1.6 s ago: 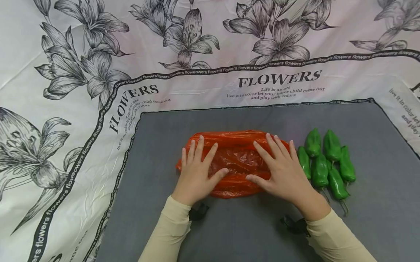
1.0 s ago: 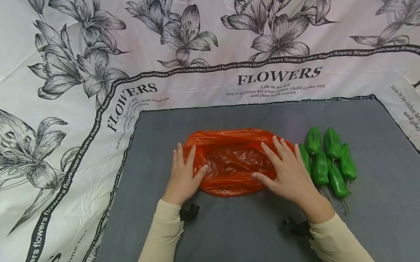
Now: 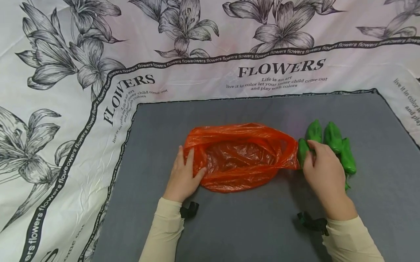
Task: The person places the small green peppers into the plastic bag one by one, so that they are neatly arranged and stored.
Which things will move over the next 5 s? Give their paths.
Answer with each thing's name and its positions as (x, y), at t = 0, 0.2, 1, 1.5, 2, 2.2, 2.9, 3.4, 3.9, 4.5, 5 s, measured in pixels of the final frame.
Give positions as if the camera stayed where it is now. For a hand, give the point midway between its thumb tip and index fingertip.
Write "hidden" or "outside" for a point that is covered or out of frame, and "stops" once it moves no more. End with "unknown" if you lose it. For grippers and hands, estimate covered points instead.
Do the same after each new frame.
slender green pepper: (303, 153) (304, 152) (300, 153) (310, 149) (317, 147) (313, 146) (285, 147) (267, 154) (250, 155) (225, 152) (222, 151)
left hand: (202, 158) (202, 157) (197, 156) (199, 156) (201, 157) (202, 158) (204, 159) (205, 160) (208, 161) stops
right hand: (310, 146) (306, 150) (299, 162) (312, 161) (319, 156) (312, 152) (285, 150) (268, 160) (251, 163) (227, 160) (223, 158)

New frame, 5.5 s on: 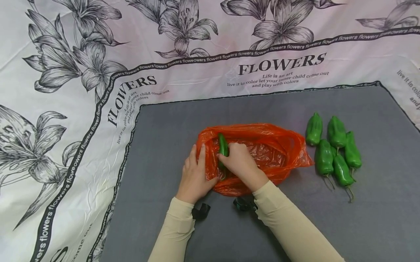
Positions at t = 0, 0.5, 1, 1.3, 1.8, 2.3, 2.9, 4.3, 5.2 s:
right hand: (224, 156) (224, 157) (236, 155) (240, 149) (262, 137) (294, 130) (316, 137) (326, 158) (320, 165)

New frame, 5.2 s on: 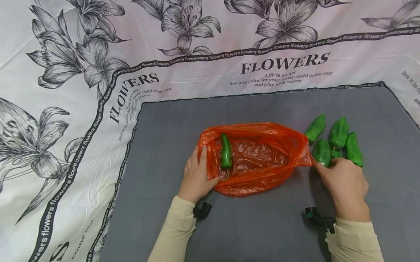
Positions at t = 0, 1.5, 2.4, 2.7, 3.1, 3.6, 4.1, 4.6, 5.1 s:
plump green pepper: (322, 155) (315, 135) (279, 132) (258, 135) (243, 144) (239, 147) (237, 151) stops
right hand: (322, 165) (322, 138) (284, 136) (262, 142) (249, 150) (244, 155) (241, 157) (239, 157) (239, 153)

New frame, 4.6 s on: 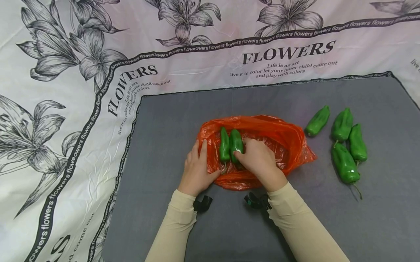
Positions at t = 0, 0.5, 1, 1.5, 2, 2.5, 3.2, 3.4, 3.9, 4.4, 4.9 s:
right hand: (240, 151) (240, 147) (245, 144) (252, 140) (265, 137) (278, 134) (303, 132) (312, 131) (320, 137) (329, 142) (342, 147)

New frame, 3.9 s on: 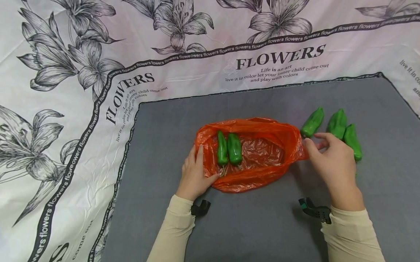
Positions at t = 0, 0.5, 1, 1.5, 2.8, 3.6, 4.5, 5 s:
tapered green pepper: (337, 162) (337, 162) (337, 162) (333, 156) (316, 159) (310, 156) (289, 149) (263, 148)
right hand: (313, 137) (323, 143) (336, 147) (345, 154) (330, 166) (332, 159) (321, 148) (294, 146)

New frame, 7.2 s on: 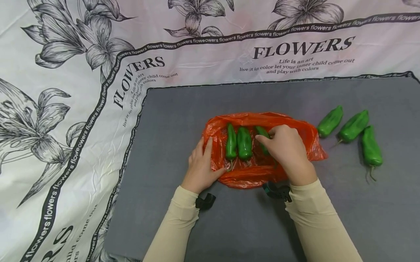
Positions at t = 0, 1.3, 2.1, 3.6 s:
right hand: (267, 142) (260, 140) (259, 143) (291, 118)

